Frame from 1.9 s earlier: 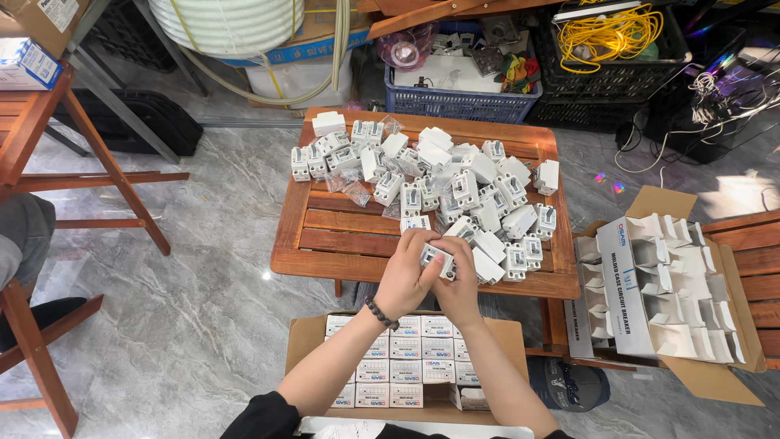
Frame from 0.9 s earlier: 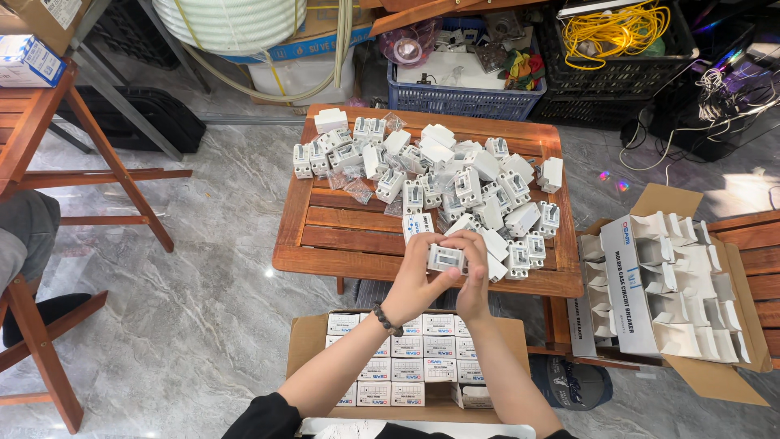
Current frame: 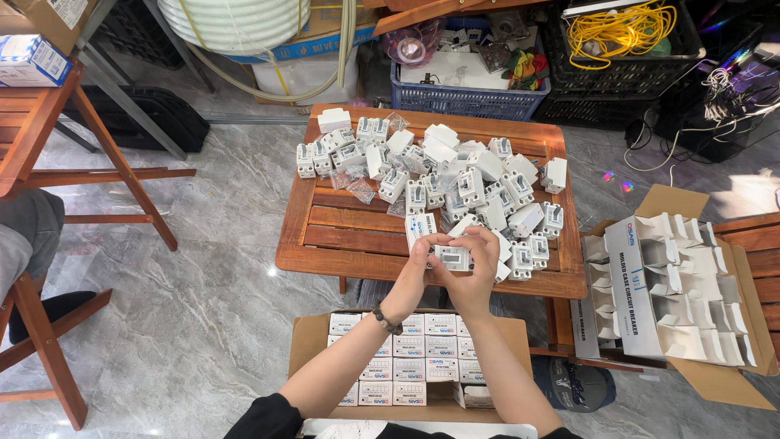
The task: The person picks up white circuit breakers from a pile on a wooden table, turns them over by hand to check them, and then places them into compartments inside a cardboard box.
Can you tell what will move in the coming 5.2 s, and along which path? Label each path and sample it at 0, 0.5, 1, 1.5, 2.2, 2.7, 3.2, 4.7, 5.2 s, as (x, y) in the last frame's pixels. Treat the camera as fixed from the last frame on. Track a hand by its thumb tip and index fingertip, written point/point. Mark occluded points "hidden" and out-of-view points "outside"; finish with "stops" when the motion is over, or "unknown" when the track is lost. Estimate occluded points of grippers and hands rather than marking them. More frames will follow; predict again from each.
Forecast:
white circuit breaker: (450, 257) (455, 261) (453, 259) (451, 258) (441, 250) (435, 248) (434, 244) (434, 252) (427, 252)
left hand: (419, 244)/(450, 242) (432, 252)/(459, 238) (455, 276)/(453, 244) (453, 276)/(448, 244) (440, 265)/(436, 236) (435, 260)/(434, 233) (431, 255)/(422, 219) (433, 263)/(426, 239) (436, 265)/(427, 240)
right hand: (429, 255)/(453, 248) (469, 249)/(461, 248) (480, 251)/(463, 245) (461, 257)/(459, 238) (442, 256)/(456, 235) (443, 255)/(455, 256) (460, 247)/(455, 258) (438, 258)/(449, 235) (444, 262)/(441, 235)

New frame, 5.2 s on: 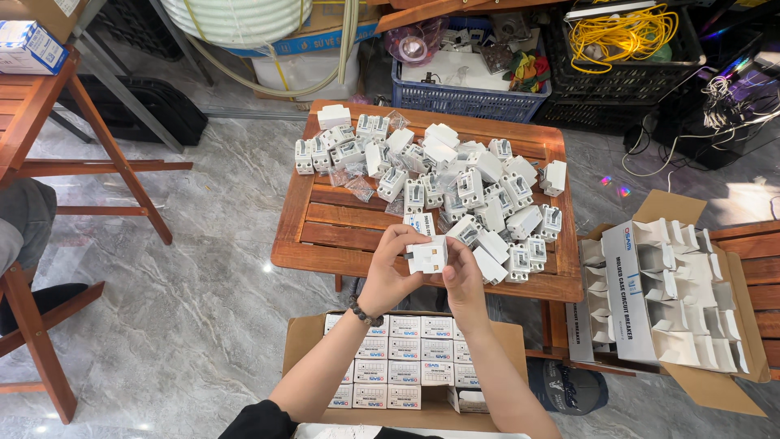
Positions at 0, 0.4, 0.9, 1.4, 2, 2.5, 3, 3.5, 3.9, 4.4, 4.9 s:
white circuit breaker: (428, 255) (432, 255) (438, 251) (439, 256) (407, 234) (414, 241) (419, 248) (419, 244) (440, 248) (416, 239) (431, 247)
small white breaker box: (419, 224) (419, 224) (419, 224) (419, 224) (420, 262) (416, 268) (420, 276) (419, 272) (423, 271) (418, 263) (417, 268)
left hand: (437, 268)/(428, 242) (434, 268)/(431, 241) (434, 265)/(429, 232) (439, 272)/(432, 237) (412, 251)/(392, 230) (413, 249)/(406, 229) (418, 245)/(419, 239) (423, 243)/(417, 235) (448, 249)/(438, 241) (424, 248)/(411, 232) (438, 246)/(425, 236)
right hand: (446, 266)/(442, 238) (449, 262)/(439, 237) (475, 252)/(426, 262) (479, 252)/(439, 258) (429, 261)/(434, 243) (426, 245)/(434, 234) (426, 267)/(430, 260) (422, 257)/(422, 249) (421, 250)/(424, 255) (414, 251)/(419, 244) (425, 260)/(427, 245)

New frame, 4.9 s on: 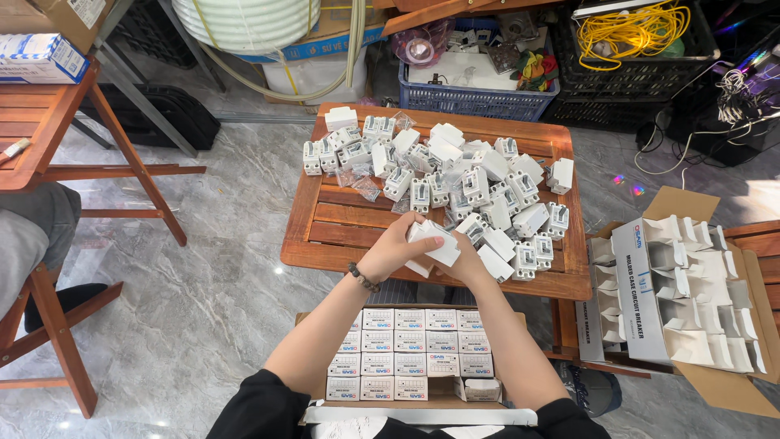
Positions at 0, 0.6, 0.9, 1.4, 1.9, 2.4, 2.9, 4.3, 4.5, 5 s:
white circuit breaker: (434, 241) (403, 234) (401, 236) (416, 234) (418, 247) (416, 246) (410, 238) hidden hidden hidden
small white breaker box: (422, 263) (421, 257) (417, 257) (419, 255) (420, 255) (416, 248) (405, 239) stops
small clear bag of screws: (367, 188) (367, 188) (367, 188) (367, 188) (367, 188) (367, 188) (365, 189) (435, 261) (432, 249) (435, 239)
left hand: (441, 241)/(429, 232) (409, 245)/(403, 223) (405, 251)/(403, 213) (414, 245)/(420, 226) (410, 254)/(421, 240) (412, 265)/(424, 241) (379, 211)/(382, 199) (443, 262)/(448, 257) (430, 251)/(435, 241) (425, 246)/(420, 205)
right hand: (429, 256)/(432, 242) (431, 249)/(424, 248) (416, 266)/(423, 240) (417, 264)/(433, 244) (419, 264)/(434, 244) (421, 262)/(434, 230) (419, 268)/(424, 230) (457, 251)/(447, 223) (469, 261)/(440, 233) (451, 247)/(445, 242)

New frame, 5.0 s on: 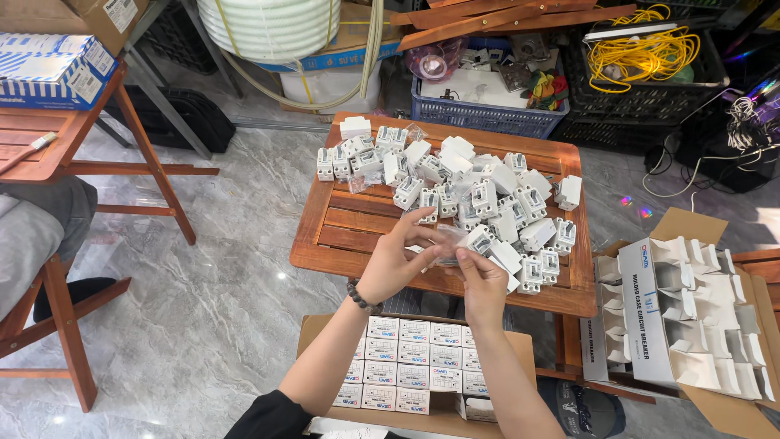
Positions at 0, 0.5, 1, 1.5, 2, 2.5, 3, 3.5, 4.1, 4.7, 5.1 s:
small clear bag of screws: (446, 243) (452, 246) (454, 247) (443, 250) (441, 255) (440, 251) (439, 251) (441, 258) (435, 258) (438, 250) (433, 238)
left hand: (436, 250)/(432, 210) (446, 269)/(452, 260) (442, 260)/(448, 257) (436, 257)/(436, 250) (434, 267)/(440, 257) (436, 259)/(439, 252) (435, 256)/(429, 253) (439, 264)/(445, 255) (431, 254)/(432, 250) (427, 244)/(427, 237) (427, 231)/(432, 226)
right hand: (460, 253)/(455, 248) (463, 251)/(459, 246) (460, 256)/(454, 250) (451, 257)/(445, 256) (453, 255)/(447, 252) (451, 256)/(449, 250) (455, 256)/(449, 247) (456, 258)/(454, 250) (450, 261)/(446, 249) (452, 254)/(451, 240) (432, 273)/(436, 253)

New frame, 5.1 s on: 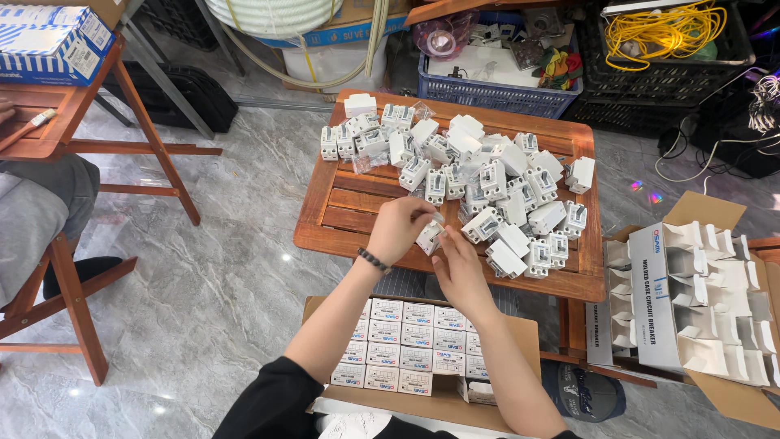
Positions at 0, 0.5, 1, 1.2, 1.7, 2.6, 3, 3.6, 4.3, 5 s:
small white breaker box: (430, 235) (439, 241) (428, 233) (426, 232) (431, 240) (433, 236) (434, 236) (435, 234) (440, 257) (453, 387)
left hand: (430, 214)/(436, 209) (439, 225)/(439, 230) (422, 194)/(429, 190) (400, 212)/(415, 199) (417, 258)/(427, 234) (431, 222)/(433, 220) (429, 220)/(431, 222) (432, 221)/(439, 218) (440, 270)/(438, 242) (458, 386)/(468, 353)
right hand: (434, 257)/(439, 237) (444, 258)/(449, 248) (442, 256)/(466, 233) (435, 256)/(447, 241) (433, 258)/(439, 241) (445, 225)/(442, 222) (445, 222)/(438, 219) (443, 223)/(438, 221) (444, 336)/(441, 298) outside

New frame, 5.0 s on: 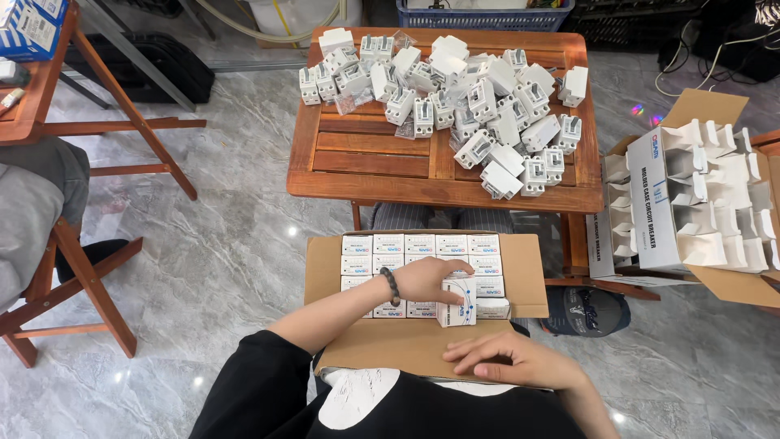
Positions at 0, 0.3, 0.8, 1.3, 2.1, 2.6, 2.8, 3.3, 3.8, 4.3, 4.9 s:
small white breaker box: (457, 301) (470, 296) (467, 296) (458, 303) (452, 271) stops
small white breaker box: (492, 307) (492, 307) (495, 310) (489, 308) (458, 203) (414, 125) (419, 122) (405, 110) stops
white circuit breaker: (424, 116) (424, 116) (424, 116) (424, 116) (424, 116) (424, 116) (424, 116) (429, 111) (427, 99) (450, 153) (447, 152)
brown cardboard carton of boxed breakers: (423, 300) (423, 301) (423, 297) (423, 297) (423, 297) (423, 297) (423, 297) (425, 275) (423, 257) stops
left hand: (462, 303)/(471, 274) (470, 314)/(479, 294) (467, 309)/(456, 289) (457, 321)/(451, 310) (432, 219)/(450, 213) (406, 161)/(405, 149) (413, 158)/(406, 145) (437, 120)/(420, 99) (434, 99)/(411, 62) (447, 161)/(445, 130) (464, 155)/(449, 112)
right hand: (472, 373)/(453, 373) (485, 331)/(479, 328) (491, 321)/(495, 310) (495, 321)/(507, 325) (483, 247)/(490, 248) (455, 225)/(449, 199) (439, 255)/(428, 242) (443, 297)/(429, 289) (446, 176)/(438, 156) (491, 136)/(471, 125) (472, 152)/(464, 141)

